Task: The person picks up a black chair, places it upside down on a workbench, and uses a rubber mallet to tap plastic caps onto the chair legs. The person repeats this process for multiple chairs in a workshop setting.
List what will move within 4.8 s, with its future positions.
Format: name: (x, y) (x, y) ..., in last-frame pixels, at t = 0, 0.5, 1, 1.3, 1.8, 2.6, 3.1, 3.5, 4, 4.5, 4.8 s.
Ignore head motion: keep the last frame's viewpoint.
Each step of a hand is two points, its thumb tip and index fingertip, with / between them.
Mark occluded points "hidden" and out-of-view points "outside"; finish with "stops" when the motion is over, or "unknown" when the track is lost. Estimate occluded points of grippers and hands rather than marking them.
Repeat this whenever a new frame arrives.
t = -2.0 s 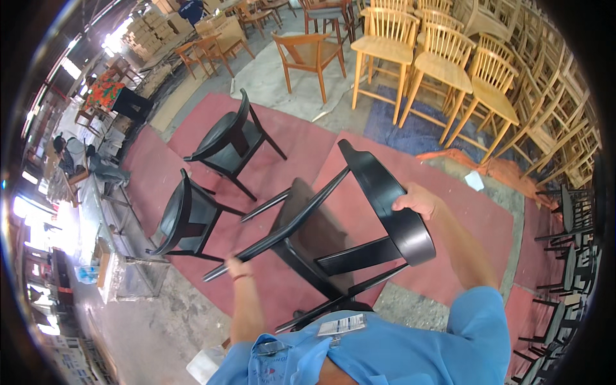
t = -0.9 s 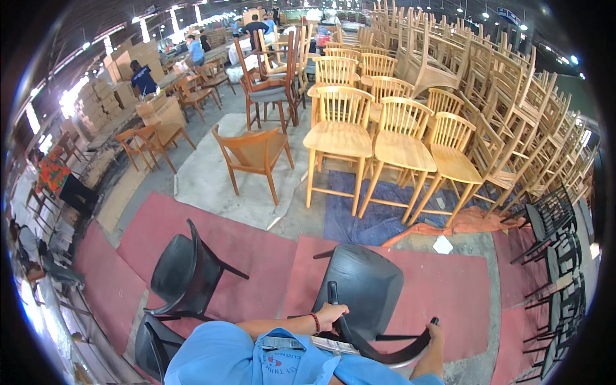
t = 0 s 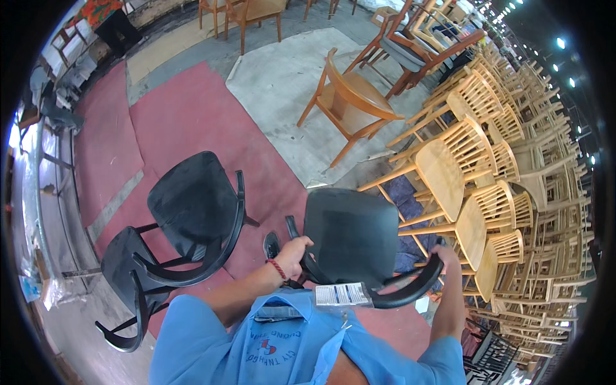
black wooden armchair: (351, 245) (309, 176) (281, 151) (280, 152) (279, 153) (284, 146) stops
brown wooden armchair: (348, 104) (348, 104) (348, 104) (348, 104) (354, 98) (355, 81) (376, 115) hidden hidden hidden hidden
left hand: (311, 242)/(309, 246) (270, 181)/(271, 188) (254, 176)/(255, 178) (253, 184)/(251, 189) (242, 191)/(238, 195) (259, 176)/(237, 181) (295, 281)/(287, 281) (347, 349)/(343, 349) (379, 380)/(379, 376) (395, 355)/(392, 351) outside/(424, 384)
right hand: (431, 252)/(430, 254) (382, 143)/(383, 145) (340, 116)/(339, 112) (340, 119)/(336, 115) (355, 110)/(360, 105) (340, 86)/(341, 74) (294, 249)/(285, 248) (274, 293)/(272, 292) (266, 382)/(267, 380) outside outside

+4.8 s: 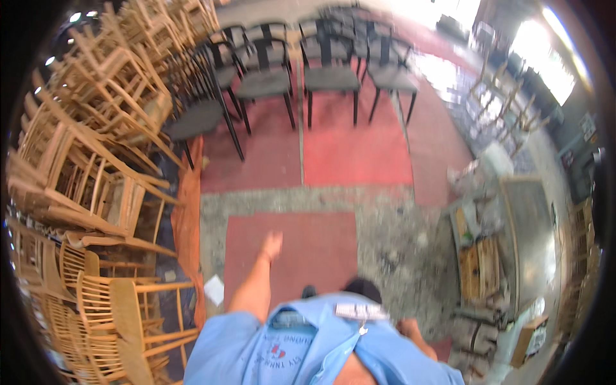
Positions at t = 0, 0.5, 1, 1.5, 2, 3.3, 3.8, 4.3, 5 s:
black wooden armchair: (393, 77) (393, 77) (393, 77) (393, 77) (389, 74) (446, 76) (556, 101) (584, 157) (572, 211)
left hand: (281, 235)/(279, 237) (312, 177)/(311, 182) (346, 117)/(345, 120) (360, 100)/(357, 105) (383, 82)/(376, 86) (388, 24)/(390, 30) (523, 39)/(526, 40) unknown
right hand: (398, 319)/(396, 322) (418, 196)/(417, 197) (426, 144)/(426, 148) (428, 105)/(430, 105) (409, 58)/(410, 60) (478, 43)/(482, 53) unknown

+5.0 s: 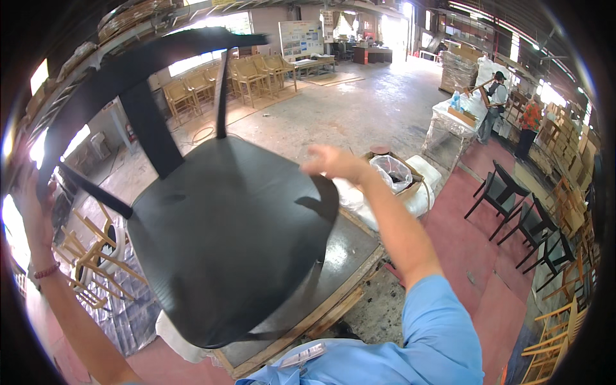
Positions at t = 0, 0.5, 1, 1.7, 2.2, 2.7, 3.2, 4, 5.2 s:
black wooden armchair: (229, 231) (206, 230) (216, 202) (225, 197) (222, 193) (220, 180) (210, 161) (217, 186) (226, 198)
left hand: (37, 180)/(37, 168) (171, 330)/(171, 313) (192, 267)/(173, 258) (197, 262)/(185, 261) (195, 265)/(183, 263) (180, 248)/(182, 257) (164, 215)/(170, 235) (181, 249)/(185, 260) (202, 272)/(190, 271)
right hand: (300, 169)/(308, 146) (280, 189)/(275, 191) (291, 198)/(289, 187) (296, 194)/(298, 182) (303, 204)/(303, 195) (323, 249)/(322, 243) (327, 236)/(325, 237) (376, 258)/(373, 252) (306, 206)/(305, 193)

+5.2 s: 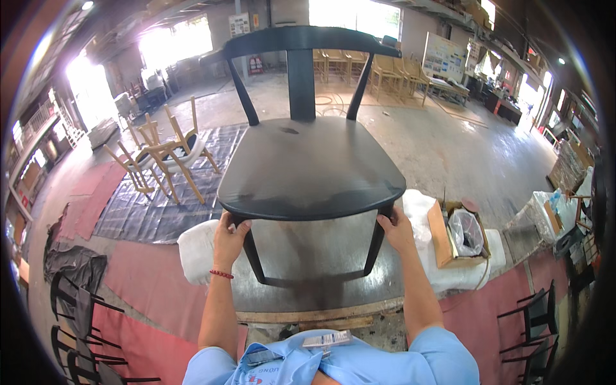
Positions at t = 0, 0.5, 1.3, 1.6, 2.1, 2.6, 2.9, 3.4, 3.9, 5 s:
black wooden armchair: (310, 168) (304, 170) (323, 210) (309, 261) (415, 341) (441, 341) (492, 312) (525, 266) (506, 243) (491, 242)
left hand: (249, 219)/(240, 212) (236, 209)/(241, 212) (272, 302)/(265, 288) (293, 346)/(293, 335) (225, 217)/(249, 216) (504, 151)/(494, 163) unknown
right hand: (377, 218)/(383, 205) (378, 200)/(374, 204) unknown

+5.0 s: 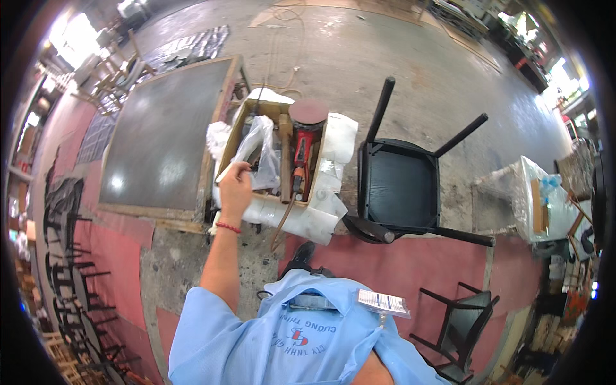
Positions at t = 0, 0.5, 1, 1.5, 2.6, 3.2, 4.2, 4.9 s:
handful of black plastic caps: hidden hidden hidden (270, 158) (264, 157) (190, 233) (226, 287) (196, 289)
white applicator stick with black tip: (216, 223) hidden hidden hidden (217, 231) (230, 208) (231, 226) (225, 220)
left hand: (247, 176)/(251, 173) (269, 165)/(273, 163) (269, 161)/(267, 163) (271, 150)/(273, 159) (258, 145)/(266, 148) (186, 220)/(191, 211) (225, 277)/(230, 276) (195, 279)/(199, 278)
right hand: (381, 311)/(379, 313) (311, 227)/(312, 219) (286, 202)/(289, 191) (267, 218)/(267, 217) (225, 226)/(222, 225) (240, 210)/(239, 207) (237, 224)/(237, 221) (232, 224)/(235, 216)

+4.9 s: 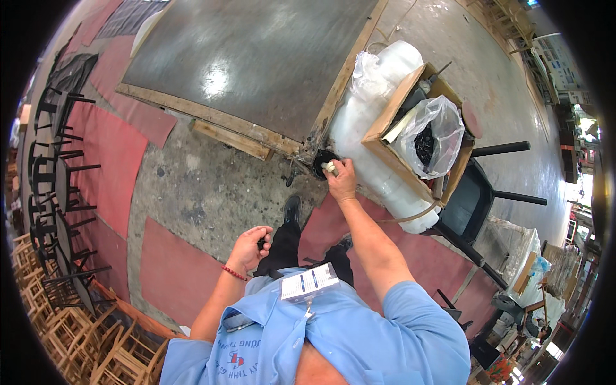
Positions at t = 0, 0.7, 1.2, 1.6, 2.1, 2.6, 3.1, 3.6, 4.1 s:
handful of black plastic caps: (262, 243) (258, 240) (264, 234) (266, 225) (364, 232) (406, 267) (414, 255) (414, 248) (406, 231)
white applicator stick with black tip: (329, 167) (335, 166) (342, 170) (356, 172) (492, 293) (488, 263) (497, 274) (454, 243) (478, 295)
left hand: (264, 229)/(270, 230) (259, 227)/(266, 228) (265, 217)/(272, 224) (271, 207)/(277, 215) (377, 218)/(377, 227) (416, 254)/(415, 261) (425, 245)/(424, 251) (426, 240)/(427, 241) (418, 228)/(418, 232)
right hand: (325, 171)/(331, 163) (331, 168)/(338, 163) (344, 168)/(345, 169) (366, 173)/(360, 174) (495, 297)/(496, 289) (491, 263)/(490, 259) (500, 275)/(497, 271) (455, 243)/(451, 243) (481, 296)/(481, 291)

